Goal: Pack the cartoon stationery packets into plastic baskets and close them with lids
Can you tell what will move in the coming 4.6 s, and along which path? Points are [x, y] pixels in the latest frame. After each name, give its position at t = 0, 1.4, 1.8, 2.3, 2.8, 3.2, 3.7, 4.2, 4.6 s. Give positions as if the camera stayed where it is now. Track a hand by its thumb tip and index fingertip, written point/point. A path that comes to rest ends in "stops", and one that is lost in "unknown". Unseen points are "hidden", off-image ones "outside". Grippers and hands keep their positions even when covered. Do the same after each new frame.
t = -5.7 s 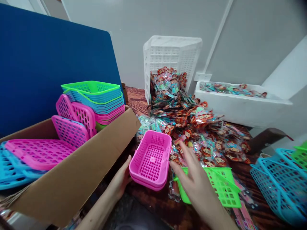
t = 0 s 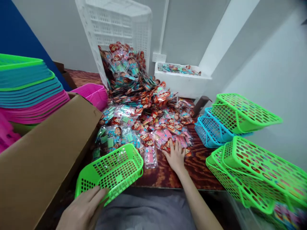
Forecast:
green plastic basket: [111, 172] [105, 162] stops
pink cartoon stationery packet: [150, 152] [144, 152] [150, 164] [157, 174] [162, 175] [163, 178] [157, 189] [152, 180] [151, 179]
pink cartoon stationery packets: [172, 146] [178, 163] [179, 163] [180, 162] [167, 171] [164, 174] [158, 186] [153, 178] [153, 177]
blue cartoon stationery packet: [134, 142] [134, 142] [134, 142] [134, 142] [134, 142] [134, 142] [134, 142] [135, 142] [149, 159]
left hand: [102, 201]/[106, 196] [144, 160]/[144, 151] [147, 167]/[145, 173] [151, 173]/[147, 178] [155, 175]/[155, 177] [152, 176]/[156, 171] [147, 180]/[152, 174] [143, 179]/[145, 181] [140, 179]/[149, 174]
right hand: [165, 150]/[171, 140] [182, 160]/[183, 161] [181, 158]/[181, 158] [181, 158]/[181, 159] [164, 169]/[162, 168] [164, 166]/[160, 170] [154, 182]/[153, 185] [134, 146]/[137, 141] [158, 167]/[152, 157]

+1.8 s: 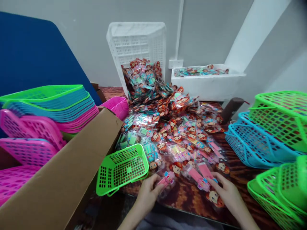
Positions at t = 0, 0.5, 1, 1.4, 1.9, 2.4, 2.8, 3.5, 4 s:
pink cartoon stationery packet: [167, 178] [176, 191] [182, 193] [183, 197] [176, 211] [170, 197] [170, 196] [170, 200] [175, 211]
pink cartoon stationery packets: [205, 182] [205, 182] [187, 190] [184, 193] [177, 208] [171, 195] [171, 194] [172, 199] [177, 209]
blue cartoon stationery packet: [152, 155] [152, 155] [152, 155] [152, 155] [152, 155] [151, 151] [166, 172] [170, 178] [169, 180]
left hand: [164, 182]/[162, 187] [168, 189]/[165, 194] [173, 192]/[174, 194] [170, 193]/[174, 188] [164, 197]/[169, 190] [160, 194]/[163, 197] [157, 193]/[166, 190] [160, 194]/[165, 195] [161, 200]/[168, 201]
right hand: [207, 177]/[207, 175] [207, 176]/[207, 177] [184, 187]/[182, 185] [184, 183]/[180, 187] [172, 201]/[170, 204] [150, 155]/[154, 149] [177, 182]/[170, 170] [191, 193]/[179, 181] [189, 201]/[176, 183]

